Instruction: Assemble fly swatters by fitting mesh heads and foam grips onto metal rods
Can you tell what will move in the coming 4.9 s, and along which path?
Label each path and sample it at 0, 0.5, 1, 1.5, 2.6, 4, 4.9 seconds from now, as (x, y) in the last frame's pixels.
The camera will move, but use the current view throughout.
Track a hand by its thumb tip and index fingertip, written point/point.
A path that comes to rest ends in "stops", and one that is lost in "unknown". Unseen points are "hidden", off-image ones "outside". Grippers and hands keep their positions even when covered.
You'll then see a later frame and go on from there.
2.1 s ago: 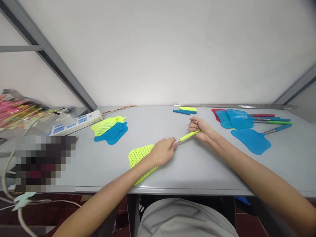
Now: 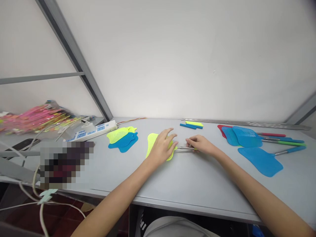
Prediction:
yellow fly swatter with yellow grip: (168, 149) (188, 128) (197, 123) (239, 142) (233, 139) stops
yellow mesh swatter head: (118, 134) (115, 135) (117, 133) (126, 132) (132, 130) (151, 133) (142, 134)
left hand: (177, 143)/(179, 137) (135, 129)/(132, 126) (132, 134)/(127, 132) (138, 134)/(134, 129) (142, 133)/(139, 130) (148, 144)/(159, 132) (155, 136)/(147, 128)
right hand: (185, 140)/(188, 148) (205, 130)/(208, 135) (218, 126)/(222, 135) (260, 137)/(265, 144) (246, 123)/(247, 129) unknown

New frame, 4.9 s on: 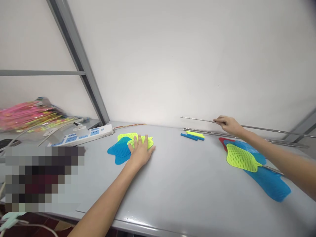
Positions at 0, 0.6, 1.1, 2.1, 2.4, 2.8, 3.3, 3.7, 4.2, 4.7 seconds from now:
telescopic metal rod: (247, 126) (224, 158) (207, 190) (209, 189) (200, 201) (192, 201) (195, 195) (197, 197) (196, 202) (192, 212)
left hand: (154, 146)/(147, 136) (178, 156)/(180, 144) (175, 187)/(180, 191) (153, 184)/(154, 192) (150, 194)/(153, 201) (158, 198)/(159, 204) (142, 184)/(142, 193) (151, 187)/(147, 196) (163, 197)/(161, 205) (178, 213)/(177, 219)
right hand: (215, 122)/(212, 123) (197, 154)/(195, 159) (193, 187)/(192, 196) (220, 187)/(222, 198) (202, 203)/(218, 223) (193, 201)/(205, 220) (206, 194)/(213, 211) (210, 198)/(217, 215) (204, 204)/(213, 219) (187, 209)/(197, 225)

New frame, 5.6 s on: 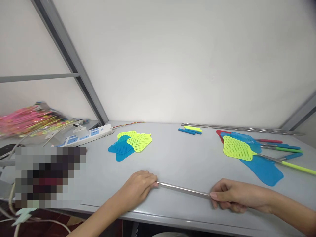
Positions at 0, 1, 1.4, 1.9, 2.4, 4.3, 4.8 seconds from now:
telescopic metal rod: (197, 193) (194, 192) (189, 199) (189, 198) (186, 196) (187, 173) (192, 164)
left hand: (156, 182)/(151, 190) (157, 183)/(153, 191) (155, 190)/(157, 197) (159, 190)/(161, 197) (159, 190)/(161, 196) (153, 116)/(156, 119) (176, 98)/(183, 108)
right hand: (211, 194)/(217, 209) (203, 197)/(209, 210) (202, 202)/(203, 214) (199, 200)/(198, 212) (192, 198)/(191, 209) unknown

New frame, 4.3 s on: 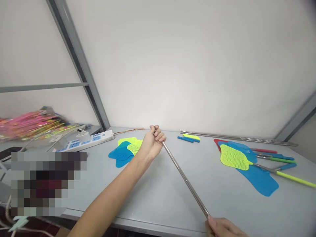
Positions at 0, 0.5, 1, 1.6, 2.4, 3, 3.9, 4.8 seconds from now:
telescopic metal rod: (186, 180) (190, 171) (200, 163) (209, 171) (211, 177) stops
left hand: (155, 124)/(158, 127) (176, 108)/(182, 118) (173, 109)/(179, 115) (194, 127)/(200, 136) (196, 141)/(203, 150) (199, 148)/(206, 156) (198, 154)/(205, 162) (202, 149)/(197, 160)

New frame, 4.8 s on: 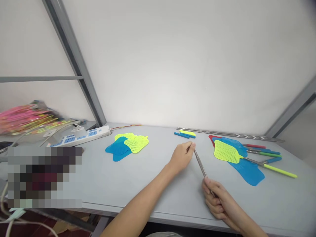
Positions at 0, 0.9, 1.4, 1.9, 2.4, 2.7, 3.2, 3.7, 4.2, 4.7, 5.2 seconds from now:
yellow mesh swatter head: (137, 143) (137, 143) (137, 143) (137, 143) (137, 143) (137, 143) (137, 141) (139, 142) (138, 140) (129, 132) (160, 148)
telescopic metal rod: (203, 171) (201, 182) (203, 185) (202, 183) (202, 180) (203, 176) (203, 176) stops
left hand: (196, 144)/(191, 154) (191, 163)/(178, 164) (192, 167)/(182, 168) (190, 165)/(181, 167) (189, 160)/(181, 166) (179, 151)/(177, 152) (148, 143)/(141, 137) (147, 144)/(143, 140) (147, 143)/(146, 140) (133, 129)/(134, 124) (170, 151)/(174, 148)
right hand: (204, 177)/(209, 193) (206, 186)/(214, 201) (208, 186)/(216, 201) (208, 185)/(216, 200) (206, 184)/(209, 196) (206, 180)/(207, 192) (206, 179)/(206, 190) (206, 177)/(203, 184) (207, 179)/(204, 185) (207, 178)/(204, 185) (206, 180)/(201, 184)

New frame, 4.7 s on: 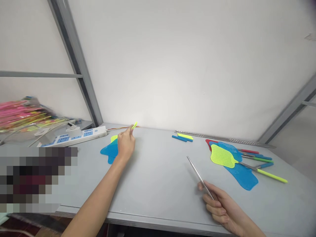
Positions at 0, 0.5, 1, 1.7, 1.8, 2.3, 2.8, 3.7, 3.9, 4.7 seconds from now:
yellow mesh swatter head: (128, 134) (159, 151) (162, 155) (160, 160) (160, 159) (159, 159) (158, 159) (161, 160) (161, 159) (162, 162)
telescopic metal rod: (200, 178) (199, 178) (199, 178) (201, 175) (196, 171) (191, 159) (188, 158) (191, 164) (190, 160) (192, 159)
left hand: (132, 130)/(133, 125) (168, 154)/(172, 151) (173, 165)/(174, 162) (172, 164)/(172, 158) (172, 166)/(171, 157) (172, 165)/(169, 152) (173, 158)/(173, 157) (173, 164)/(173, 170) (175, 159)/(173, 167) (172, 170)/(169, 151)
right hand: (204, 182)/(201, 189) (204, 184)/(199, 188) (204, 183)/(197, 187) (204, 174)/(197, 178) (200, 171)/(194, 175) (194, 160)/(190, 159) (193, 157)/(191, 160) (195, 163)/(192, 167) (195, 160)/(191, 162) (199, 158)/(195, 160)

